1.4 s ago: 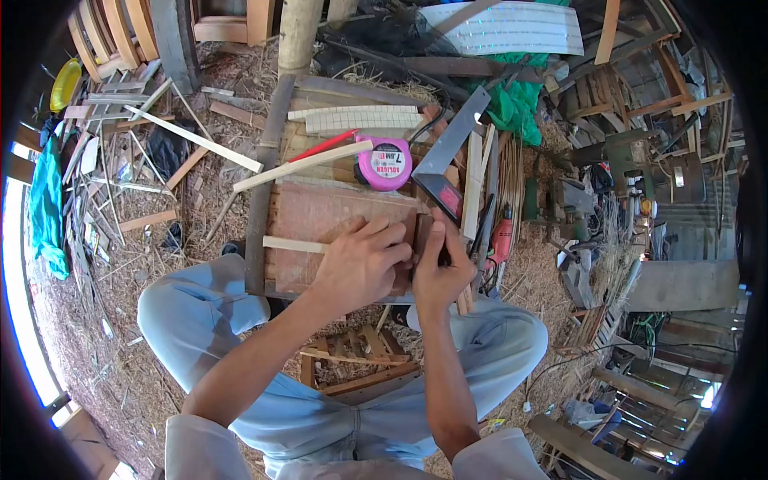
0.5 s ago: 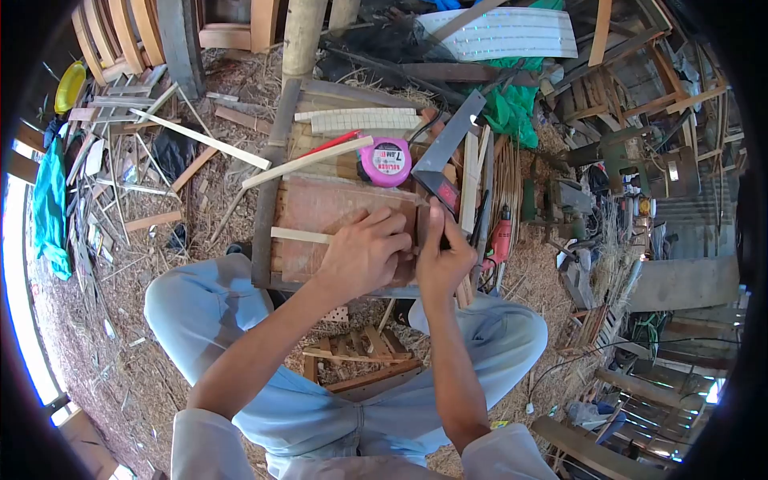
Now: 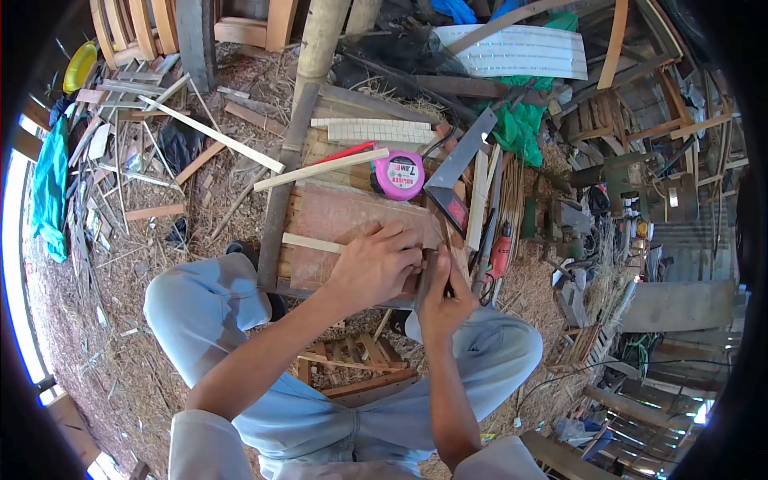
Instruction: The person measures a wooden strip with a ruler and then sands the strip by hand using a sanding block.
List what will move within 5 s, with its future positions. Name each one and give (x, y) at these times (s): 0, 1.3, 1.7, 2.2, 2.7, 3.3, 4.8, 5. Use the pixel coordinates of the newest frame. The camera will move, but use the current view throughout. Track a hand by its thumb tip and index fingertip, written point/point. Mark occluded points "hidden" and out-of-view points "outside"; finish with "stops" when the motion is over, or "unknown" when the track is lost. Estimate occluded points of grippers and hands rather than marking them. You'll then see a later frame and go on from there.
thin pale wooden strip: (338, 248) (338, 246) (405, 293) (494, 369) (468, 332) (464, 330) (414, 295) (403, 322)
dark sanding block: (432, 275) (437, 279) (452, 273) (542, 376) (517, 345) (445, 270) (449, 261) (458, 291)
left hand: (408, 264)/(410, 260) (410, 265)/(412, 254) (447, 289)/(454, 273) (510, 359)/(510, 347) (472, 339)/(486, 315) (485, 327)/(517, 289) (377, 305)/(383, 310) (381, 333)/(378, 350)
right hand: (444, 253)/(446, 240) (444, 261)/(446, 250) (453, 267)/(460, 249) (513, 379)/(562, 374) (512, 342)/(528, 341) (443, 286)/(468, 276) (451, 247)/(451, 232) (451, 278)/(451, 260)

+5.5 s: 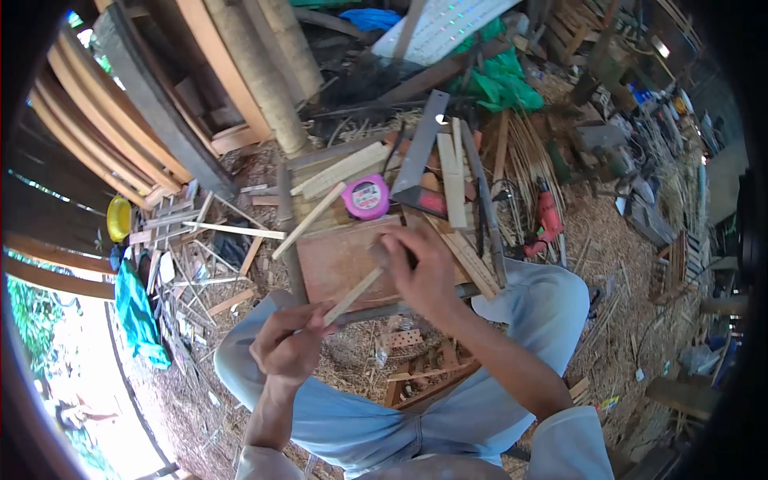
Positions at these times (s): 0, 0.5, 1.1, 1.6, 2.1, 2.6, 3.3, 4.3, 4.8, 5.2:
thin pale wooden strip: (353, 295) (337, 287) (345, 299) (351, 293) (337, 302) (324, 309) (339, 292) (340, 287) (334, 282) (342, 293)
dark sanding block: (394, 253) (389, 250) (388, 264) (397, 253) (379, 286) (355, 298) (387, 257) (392, 257) (388, 258) (383, 264)
left hand: (322, 308)/(314, 322) (316, 301)/(306, 311) (320, 309)/(314, 317) (320, 307)/(310, 322) (323, 311)/(314, 326) (313, 294)/(305, 312) (316, 307)/(305, 322) (312, 301)/(295, 308) (300, 287)/(289, 296) (316, 299)/(307, 315)
right hand: (388, 240)/(387, 230) (383, 237)/(383, 227) (376, 250)/(376, 246) (380, 250)/(380, 243) (367, 279)/(368, 269) (365, 266)/(367, 262) (386, 248)/(389, 243) (392, 241)/(394, 240) (385, 244)/(387, 241) (376, 249)/(381, 246)

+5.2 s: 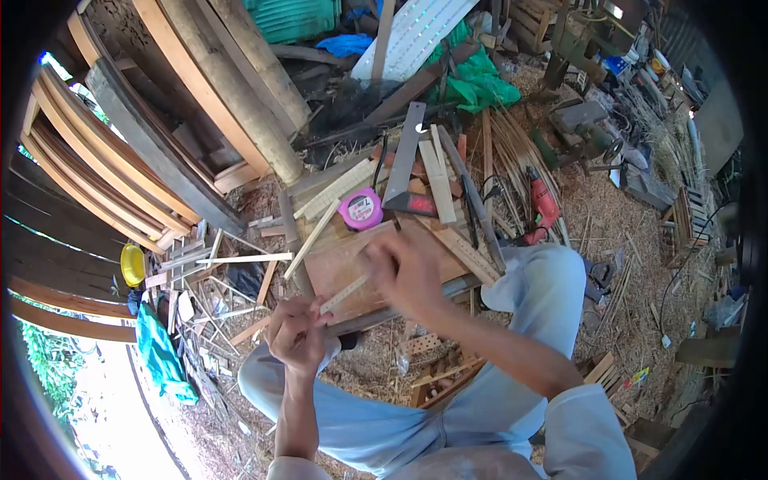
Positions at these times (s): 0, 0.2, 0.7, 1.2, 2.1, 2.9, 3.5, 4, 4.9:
thin pale wooden strip: (344, 292) (348, 287) (333, 297) (328, 303) (312, 291) (335, 258) (338, 257) (340, 261) (344, 282)
dark sanding block: (379, 263) (395, 249) (362, 286) (354, 289) (353, 280) (406, 247) (402, 246) (401, 247) (395, 260)
left hand: (322, 300)/(315, 314) (317, 303)/(309, 312) (323, 307)/(310, 316) (325, 299)/(314, 307) (305, 291)/(297, 296) (290, 260)/(280, 245) (315, 256)/(287, 240) (316, 262)/(295, 248) (329, 293)/(311, 285)
right hand: (370, 251)/(375, 248) (377, 251)/(382, 247) (362, 271)/(366, 264) (360, 264)/(364, 254) (360, 288)/(342, 282) (395, 258)/(410, 222) (384, 262)/(405, 221) (385, 263)/(401, 221) (386, 252)/(390, 241)

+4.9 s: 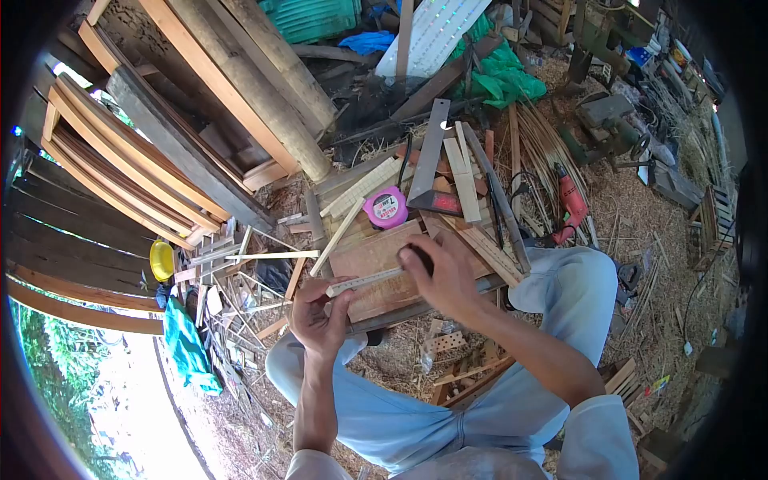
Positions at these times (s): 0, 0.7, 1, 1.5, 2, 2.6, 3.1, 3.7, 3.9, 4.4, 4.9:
thin pale wooden strip: (365, 281) (362, 296) (367, 302) (373, 295) (363, 303) (355, 300) (369, 279) (374, 280) (408, 293) (408, 270) (397, 278)
dark sanding block: (416, 259) (401, 287) (406, 288) (424, 265) (406, 296) (396, 298) (429, 257) (443, 229) (438, 232) (468, 236) (412, 248)
left hand: (349, 291)/(332, 284) (360, 303)/(337, 301) (361, 308)/(342, 310) (358, 312)/(337, 315) (361, 305)/(338, 311) (357, 303)/(336, 307) (345, 285)/(331, 288) (365, 246)/(379, 253) (414, 272)/(425, 274) (391, 298)/(388, 291) (389, 304)/(381, 308)
right hand: (407, 252)/(413, 240) (395, 272)/(401, 257) (394, 280)/(401, 271) (411, 258)/(416, 247) (391, 289)/(394, 277) (385, 299)/(383, 279) (418, 268)/(416, 250) (432, 225)/(430, 211) (422, 246)/(427, 213) (454, 212)/(466, 204) (399, 241)/(404, 224)

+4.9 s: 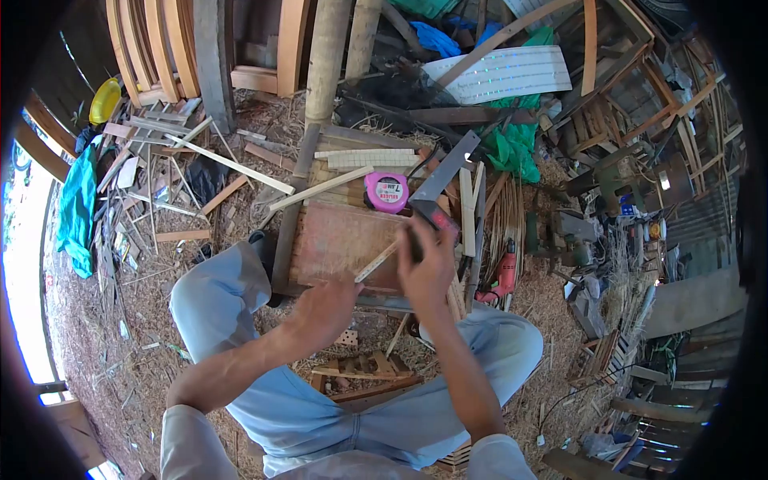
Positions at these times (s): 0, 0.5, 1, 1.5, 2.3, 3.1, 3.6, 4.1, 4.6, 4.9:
thin pale wooden strip: (376, 263) (373, 263) (367, 268) (376, 261) (374, 262) (367, 195) (432, 260) (438, 269) (428, 271) (423, 270)
dark sanding block: (410, 245) (389, 275) (395, 257) (418, 228) (386, 272) (397, 253) (416, 263) stops
left hand: (356, 285)/(342, 284) (353, 287)/(340, 286) (354, 284)/(340, 282) (353, 286)/(340, 281) (354, 284)/(336, 284) (340, 223)/(348, 235) (394, 288)/(393, 290) (394, 287)/(395, 301) (383, 282)/(388, 292) (396, 290)/(397, 272)
right hand: (401, 231)/(414, 219) (381, 256)/(390, 241) (392, 245)/(402, 227) (404, 224)/(411, 205) (375, 262)/(383, 241) (391, 247)/(399, 226) (432, 260)/(439, 233) (473, 244)/(447, 250) (460, 249)/(451, 243) (455, 247)/(450, 240)

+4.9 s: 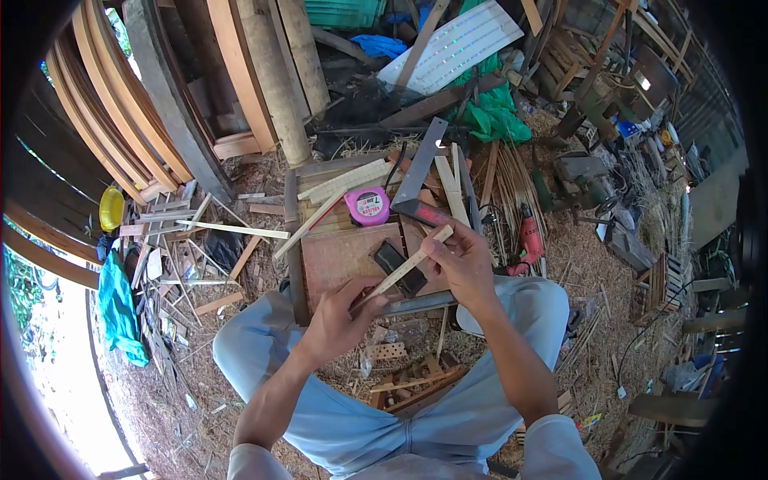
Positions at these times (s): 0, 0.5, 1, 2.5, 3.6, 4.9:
thin pale wooden strip: (403, 269) (362, 233) (390, 227) (383, 262) (376, 263) (390, 268)
dark sanding block: (396, 265) (397, 257) (383, 271) (420, 227) (402, 264) (436, 223)
left hand: (383, 294)/(382, 277) (341, 260)/(362, 260) (360, 271)/(373, 264) (372, 307)/(378, 255) (370, 303)/(373, 255) (374, 312)/(383, 263)
right hand: (424, 237)/(422, 232) (390, 272)/(407, 226) (380, 267)/(383, 225) (412, 231)/(425, 190) (392, 270)/(390, 231) (415, 239)/(433, 209)

